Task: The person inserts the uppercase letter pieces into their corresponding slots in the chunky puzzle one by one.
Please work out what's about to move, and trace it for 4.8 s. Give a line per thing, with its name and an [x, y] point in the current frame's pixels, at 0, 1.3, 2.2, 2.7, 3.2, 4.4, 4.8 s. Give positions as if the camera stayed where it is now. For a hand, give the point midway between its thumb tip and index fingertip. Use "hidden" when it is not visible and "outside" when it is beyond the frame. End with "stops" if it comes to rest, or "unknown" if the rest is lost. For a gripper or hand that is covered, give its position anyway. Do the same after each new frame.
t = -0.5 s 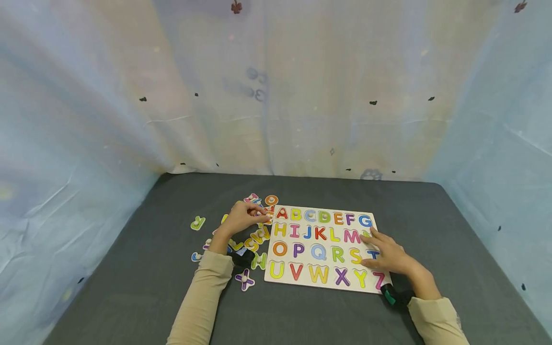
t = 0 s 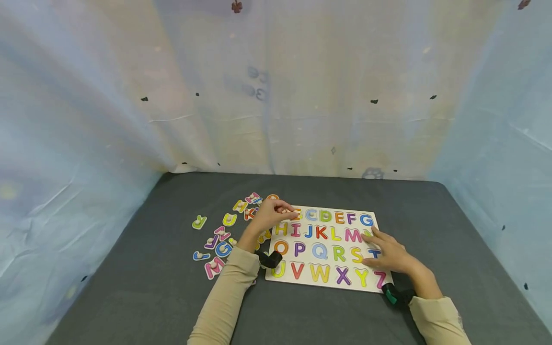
orange letter E piece: [297, 214] [340, 218] stops
left hand: [292, 214] [338, 218] [338, 218] [338, 215] [325, 217] [266, 212] [244, 204]

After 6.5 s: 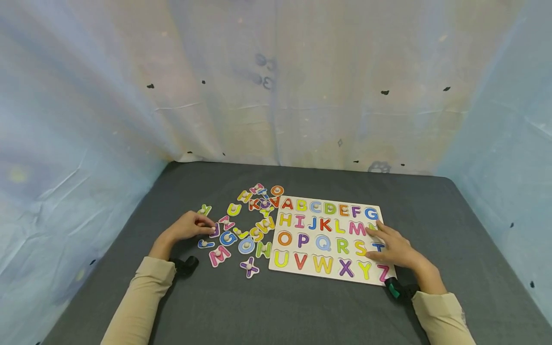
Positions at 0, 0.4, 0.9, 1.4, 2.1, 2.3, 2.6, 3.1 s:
purple letter F piece: [215, 231] [214, 232] [215, 231] [221, 223] [255, 218] [263, 215] [278, 211] [301, 207]
left hand: [211, 230] [207, 230] [208, 232] [217, 225] [248, 219] [258, 217] [273, 213] [295, 210]

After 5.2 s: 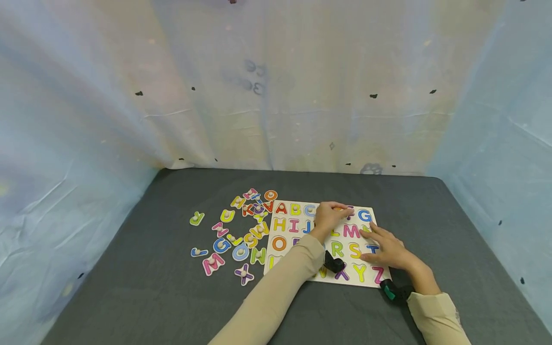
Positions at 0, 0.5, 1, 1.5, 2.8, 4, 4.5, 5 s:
left hand: [347, 209] [350, 211] [349, 213] [349, 213] [305, 215] [234, 225] [221, 238] [216, 246]

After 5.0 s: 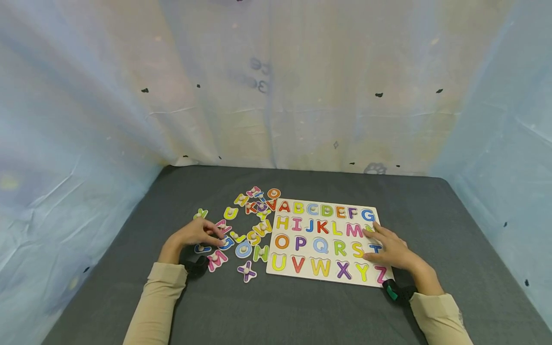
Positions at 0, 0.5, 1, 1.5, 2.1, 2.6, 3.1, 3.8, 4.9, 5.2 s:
blue letter G piece: [226, 242] [226, 242] [228, 238] [235, 227] [266, 217] [302, 217] [334, 218] [363, 216] [368, 216] [369, 215]
left hand: [219, 243] [219, 244] [220, 239] [229, 228] [260, 217] [296, 216] [329, 218] [357, 215] [364, 214] [362, 215]

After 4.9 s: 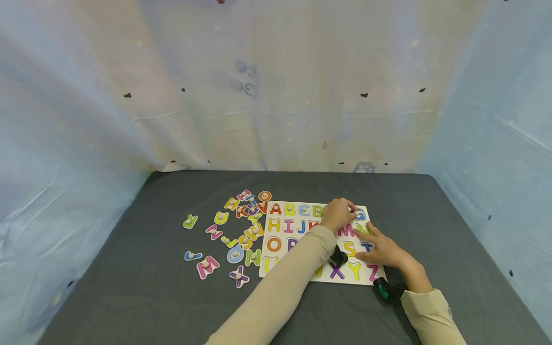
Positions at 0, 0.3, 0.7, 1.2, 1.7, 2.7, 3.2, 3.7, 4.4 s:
left hand: [355, 213] [353, 214] [355, 214] [347, 206] [325, 194] [255, 190] [233, 194] [228, 200] [220, 203]

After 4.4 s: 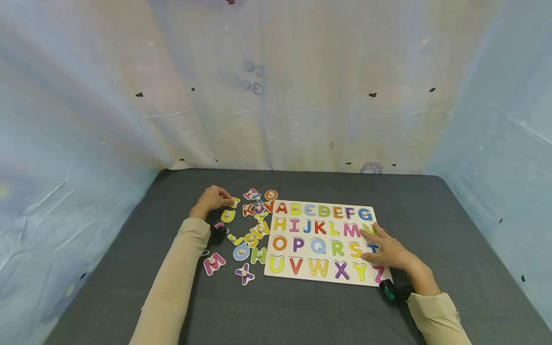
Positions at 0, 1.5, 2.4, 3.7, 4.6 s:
yellow letter H piece: [234, 202] [230, 202] [253, 203] [281, 225] [279, 224]
left hand: [227, 202] [224, 201] [246, 205] [278, 224] [270, 216]

